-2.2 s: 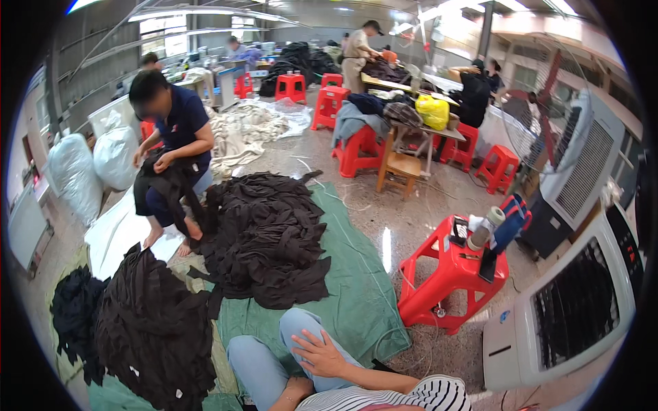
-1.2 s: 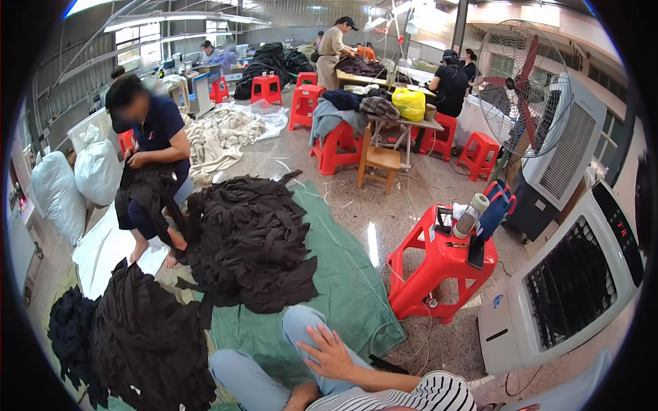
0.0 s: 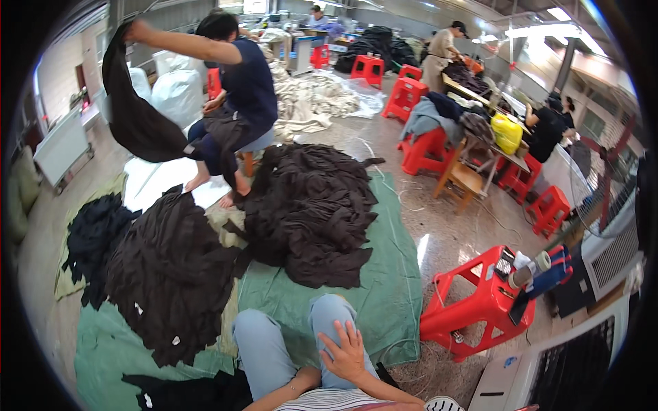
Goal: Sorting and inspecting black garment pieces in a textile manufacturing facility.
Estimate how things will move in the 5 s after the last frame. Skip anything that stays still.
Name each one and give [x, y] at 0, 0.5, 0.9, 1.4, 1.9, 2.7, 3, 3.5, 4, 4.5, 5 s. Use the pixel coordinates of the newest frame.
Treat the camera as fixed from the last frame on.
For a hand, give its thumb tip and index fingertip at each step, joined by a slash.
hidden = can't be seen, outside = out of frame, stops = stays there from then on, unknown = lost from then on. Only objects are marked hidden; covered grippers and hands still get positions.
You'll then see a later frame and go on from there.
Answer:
black garment: [190, 393] [190, 393] [190, 393] [190, 393] [190, 393] [190, 393] [190, 393] [190, 393] outside outside outside
left hand: [317, 380]/[315, 379] [321, 380]/[320, 379] [315, 383]/[314, 380] [313, 378]/[308, 376] [326, 377]/[323, 370] [288, 368]/[274, 350] outside [248, 410]/[221, 386] [236, 391]/[235, 387] unknown
right hand: [324, 354]/[320, 338] [329, 352]/[325, 336] [324, 351]/[321, 335] [323, 351]/[320, 334] [335, 347]/[332, 330] [327, 342]/[323, 329] [329, 340]/[323, 328] [351, 331]/[345, 317] [351, 333]/[345, 319] [346, 330]/[340, 317] [351, 329]/[346, 316]

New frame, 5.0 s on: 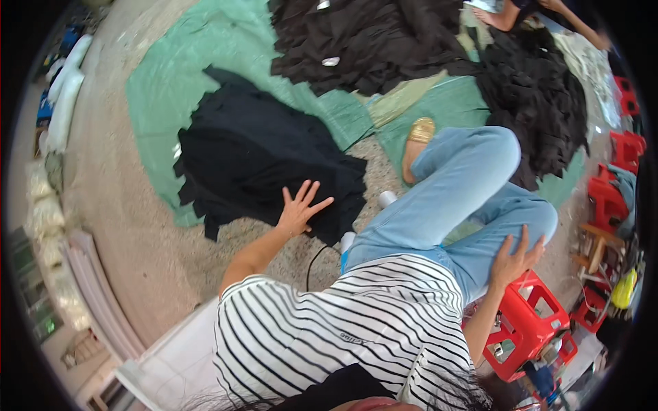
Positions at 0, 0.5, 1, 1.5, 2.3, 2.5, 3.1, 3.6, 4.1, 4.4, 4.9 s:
black garment: [257, 170] [309, 142] [334, 158] [487, 113] [474, 229] [482, 228] [443, 196] [457, 225] [475, 227] [485, 224] [485, 224]
left hand: [307, 229]/[331, 198] [311, 185]/[316, 169] [355, 212]/[364, 177] [463, 271]/[517, 220] [461, 183]/[457, 171] [460, 171]/[480, 155] [370, 123]/[350, 92] [369, 172]/[358, 133] [370, 141]/[343, 102] [513, 126]/[519, 112] [470, 156]/[478, 152]
right hand: [514, 236]/[527, 225] [494, 229]/[510, 219] [491, 214]/[508, 203] [491, 155]/[443, 118] [507, 217]/[517, 210] [504, 185]/[511, 175] [454, 208]/[450, 175] [471, 249]/[451, 227] [492, 244]/[493, 224] [547, 188]/[560, 180] [484, 170]/[484, 159]

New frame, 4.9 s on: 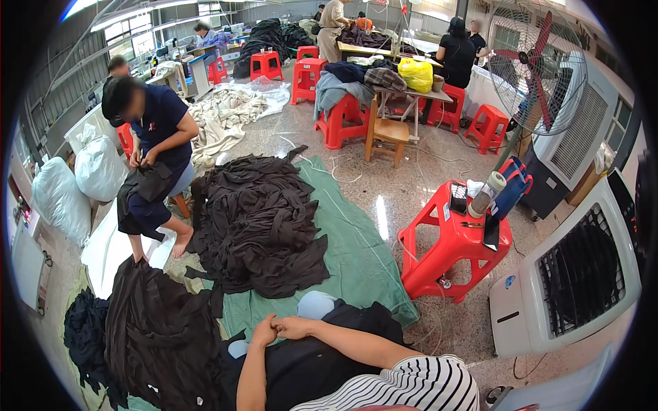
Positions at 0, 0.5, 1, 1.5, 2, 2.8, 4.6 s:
right hand: [280, 337]/[273, 331] [279, 343]/[272, 334] [278, 342]/[271, 334] [279, 342]/[271, 333] [279, 340]/[272, 332] outside [527, 130]/[569, 139]

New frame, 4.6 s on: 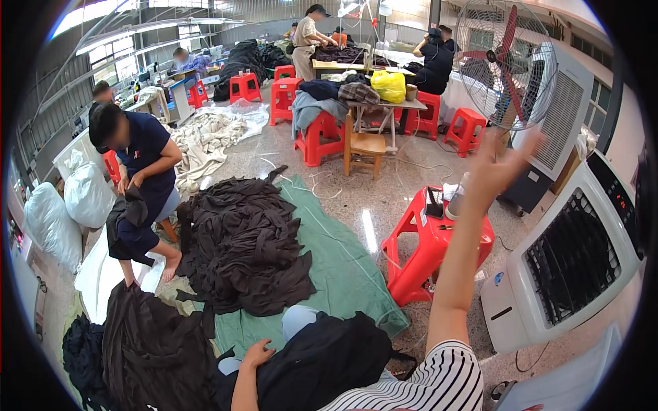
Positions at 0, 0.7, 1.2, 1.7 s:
right hand: [487, 127]/[533, 129] [285, 362]/[272, 349] [281, 359]/[280, 354] [279, 360]/[277, 354]

